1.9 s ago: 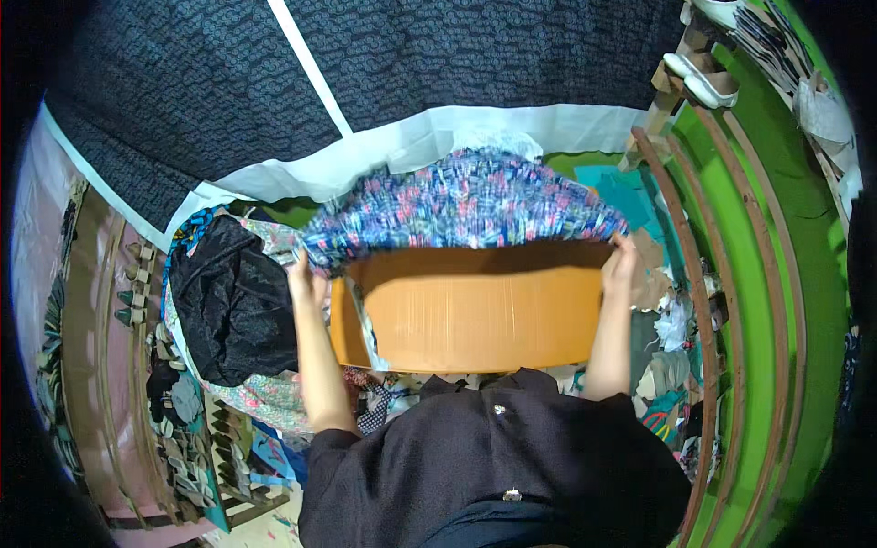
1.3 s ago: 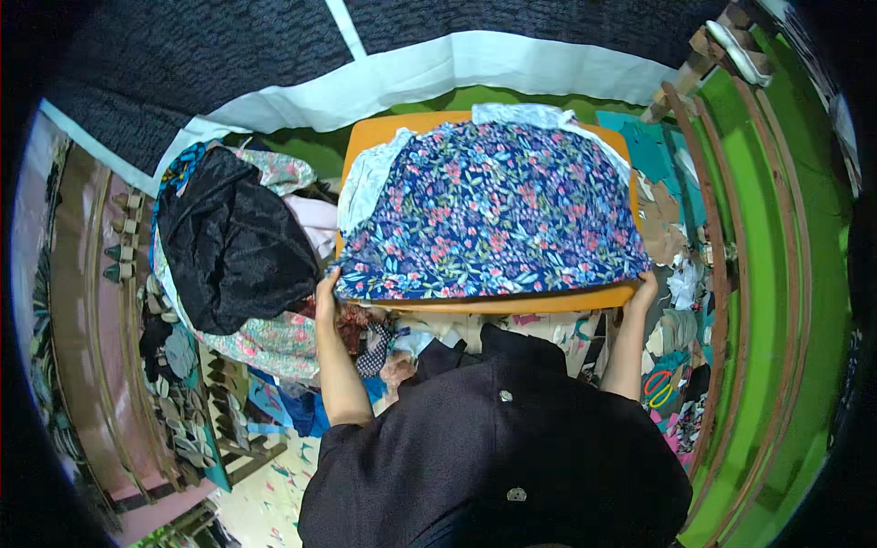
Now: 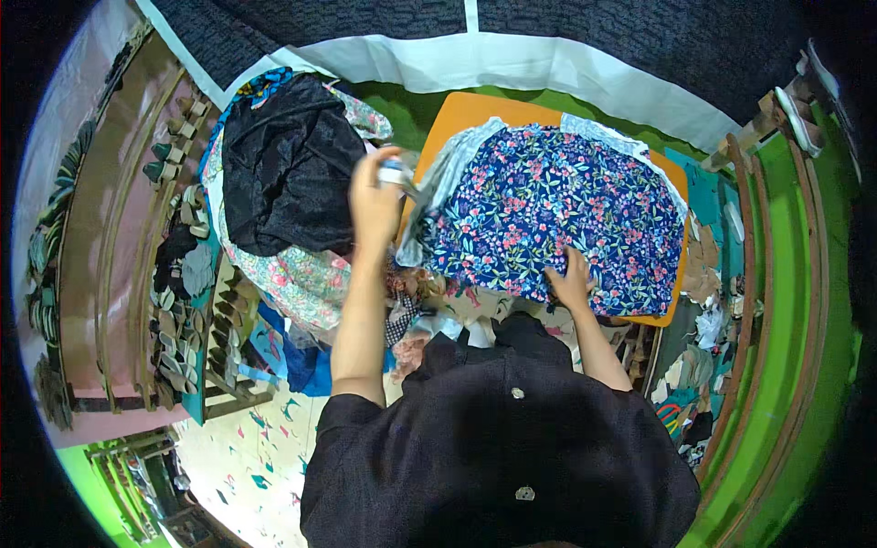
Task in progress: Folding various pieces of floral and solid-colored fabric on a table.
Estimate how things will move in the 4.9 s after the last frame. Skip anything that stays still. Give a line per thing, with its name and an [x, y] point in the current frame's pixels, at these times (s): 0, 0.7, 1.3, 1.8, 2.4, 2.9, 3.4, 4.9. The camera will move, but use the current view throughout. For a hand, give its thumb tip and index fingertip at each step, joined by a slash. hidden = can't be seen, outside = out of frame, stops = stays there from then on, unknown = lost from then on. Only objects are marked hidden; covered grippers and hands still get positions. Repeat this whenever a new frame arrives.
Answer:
blue floral garment: [548, 219] [550, 216] [581, 210] [560, 211] [561, 207] [564, 213] [569, 221] [549, 219]
left hand: [393, 172]/[397, 155] [388, 254]/[383, 228] [521, 231]/[528, 220] [440, 259]/[428, 220] [498, 147]/[501, 119] [476, 168]/[478, 152] [565, 205]/[579, 175] [390, 165]/[378, 164]
right hand: [548, 270]/[568, 247] [531, 265]/[529, 251] [511, 238]/[556, 177] [627, 222]/[626, 216] [629, 182]/[642, 153] [633, 192]/[628, 177] [644, 212]/[642, 185] [628, 209]/[636, 195]

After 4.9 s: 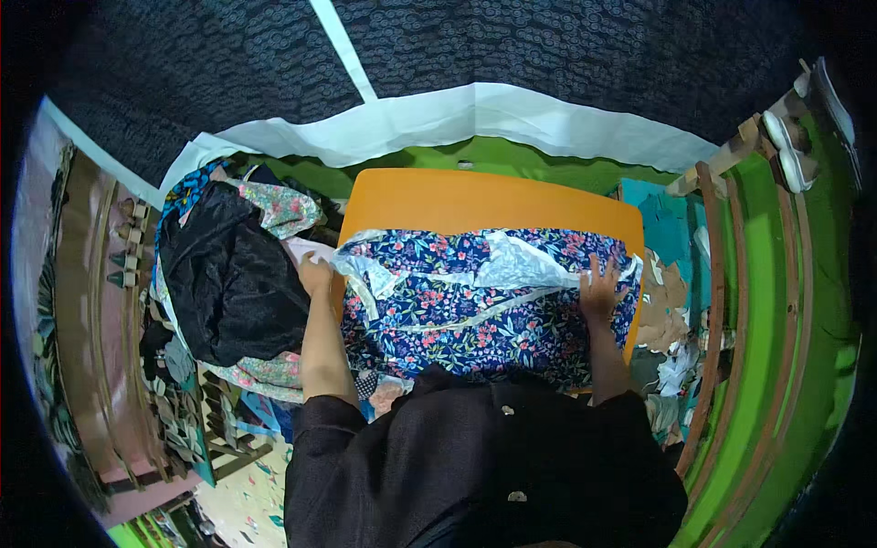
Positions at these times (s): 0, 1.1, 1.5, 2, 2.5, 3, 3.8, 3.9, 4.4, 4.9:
blue floral garment: [486, 301] [463, 286] [478, 317] [519, 314] [531, 305] [534, 308] [528, 305] [524, 303] [487, 274] [480, 277]
left hand: [323, 257]/[312, 255] [366, 361]/[361, 359] [405, 368]/[390, 350] [516, 388]/[519, 364] [473, 357]/[481, 330] [464, 360]/[468, 335] [455, 252]/[442, 246] [456, 251]/[451, 251] [384, 274]/[380, 277] [371, 293]/[345, 277]
right hand: [578, 274]/[588, 255] [372, 268]/[352, 254] [407, 247]/[392, 247] [536, 260]/[521, 252] [504, 322]/[505, 299] [452, 304]/[439, 288] [574, 324]/[605, 311] [564, 331]/[591, 315] [546, 245]/[554, 213] [485, 357]/[490, 347]

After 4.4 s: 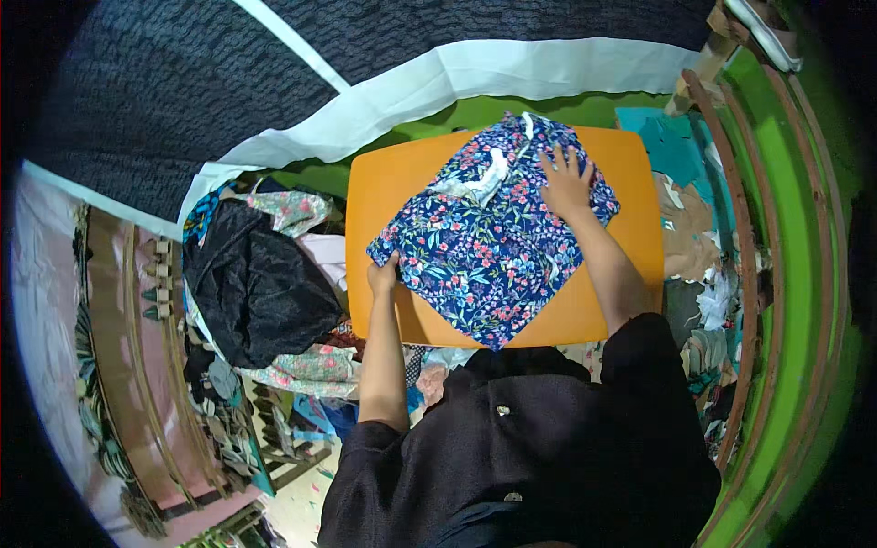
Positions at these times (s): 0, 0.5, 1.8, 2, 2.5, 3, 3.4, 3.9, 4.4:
blue floral garment: [493, 230] [483, 233] [488, 237] [485, 237] [480, 244] [457, 280] [470, 251] [477, 246] [478, 251]
left hand: [394, 252]/[393, 256] [382, 270]/[354, 261] [396, 278]/[411, 255] [395, 278]/[412, 257] [381, 278]/[403, 261] [371, 286]/[392, 277] [417, 187]/[421, 194] [468, 220]/[465, 189] [452, 226]/[453, 196]
right hand: [545, 189]/[545, 155] [505, 314]/[508, 303] [491, 344]/[496, 320] [472, 345]/[492, 314] [509, 339]/[509, 327] [523, 337]/[527, 330] [549, 229]/[554, 223] [489, 248]/[492, 222] [513, 240]/[531, 214]

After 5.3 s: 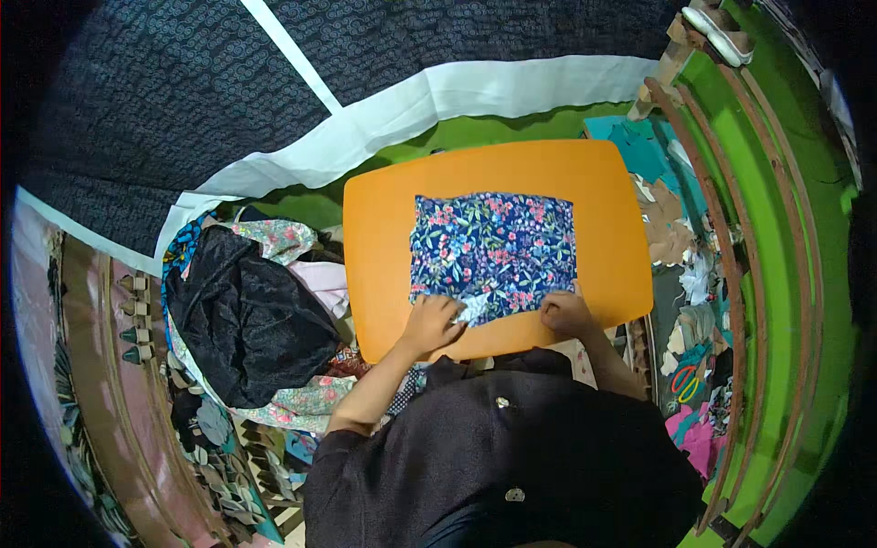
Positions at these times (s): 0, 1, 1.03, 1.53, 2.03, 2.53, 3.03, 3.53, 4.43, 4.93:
blue floral garment: [493, 253] [492, 249] [492, 248] [489, 255] [491, 248] [480, 293] [486, 302] [502, 276] [503, 266] [527, 227]
left hand: [461, 323]/[461, 305] [443, 307]/[453, 292] [444, 307]/[455, 289] [456, 310]/[470, 291] [431, 298]/[442, 274] [416, 246]/[415, 247] [462, 263]/[450, 237] [470, 212]/[465, 197] [496, 270]/[482, 259] [514, 263]/[498, 235]
right hand: [545, 316]/[545, 304] [533, 302]/[528, 290] [533, 300]/[529, 286] [534, 305]/[521, 281] [540, 292]/[543, 271] [535, 261]/[537, 250] [512, 271]/[523, 246] [547, 265]/[548, 259] [532, 250]/[537, 231] [583, 267]/[597, 248]

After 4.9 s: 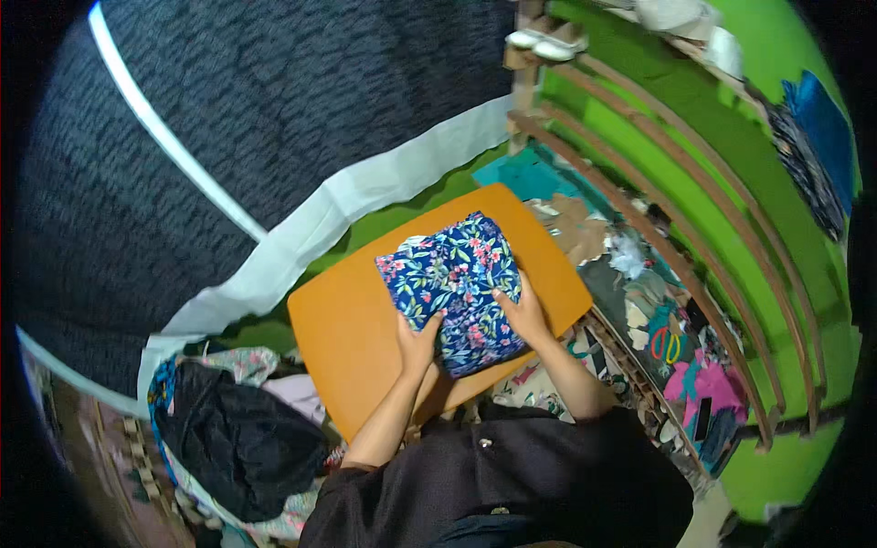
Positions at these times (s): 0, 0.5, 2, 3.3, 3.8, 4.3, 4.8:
blue floral garment: [456, 290] [554, 232] [801, 104] [705, 255] [705, 255] [694, 254] [700, 271]
left hand: [440, 314]/[419, 298] [514, 281]/[498, 233] unknown
right hand: [497, 292]/[504, 273] [635, 304]/[655, 264] unknown

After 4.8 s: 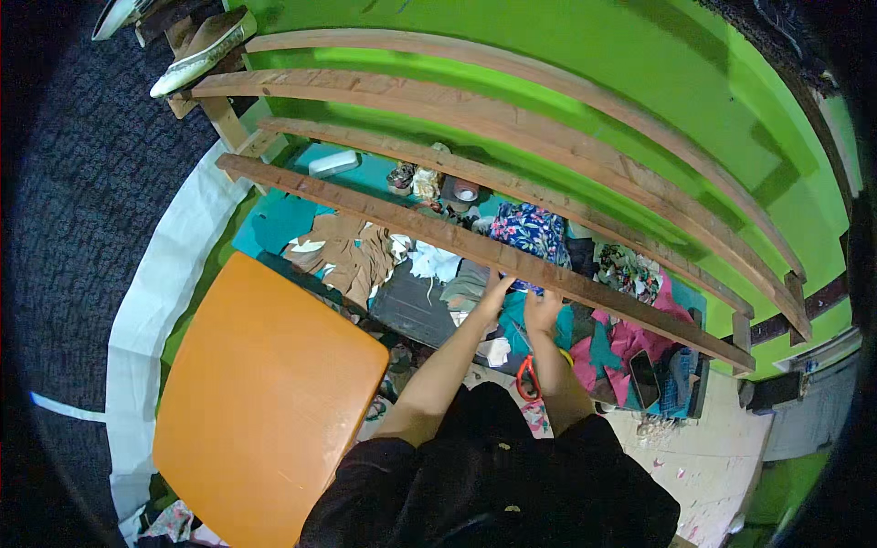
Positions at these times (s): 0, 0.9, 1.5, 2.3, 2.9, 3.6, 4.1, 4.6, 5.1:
blue floral garment: [528, 240] [474, 282] [456, 333] [336, 343] hidden [104, 453] [104, 422] [79, 303] [164, 406]
scissors with red and yellow handles: [534, 370] [540, 364] [550, 316] [590, 386] [590, 386] [590, 386] hidden hidden hidden
left hand: [507, 272]/[501, 258] [430, 293]/[448, 277] [404, 344]/[426, 325] [297, 339]/[309, 299] [291, 326]/[219, 72] [238, 367]/[192, 298] [214, 432]/[160, 369] [127, 298]/[113, 277] [287, 474]/[220, 457]
right hand: [525, 285]/[537, 270] [532, 366]/[548, 348] [537, 342]/[551, 322] [442, 370]/[455, 251] [466, 131]/[412, 50] [260, 377]/[203, 290] [151, 340]/[131, 315] [50, 246]/[37, 228] [258, 465]/[239, 461]

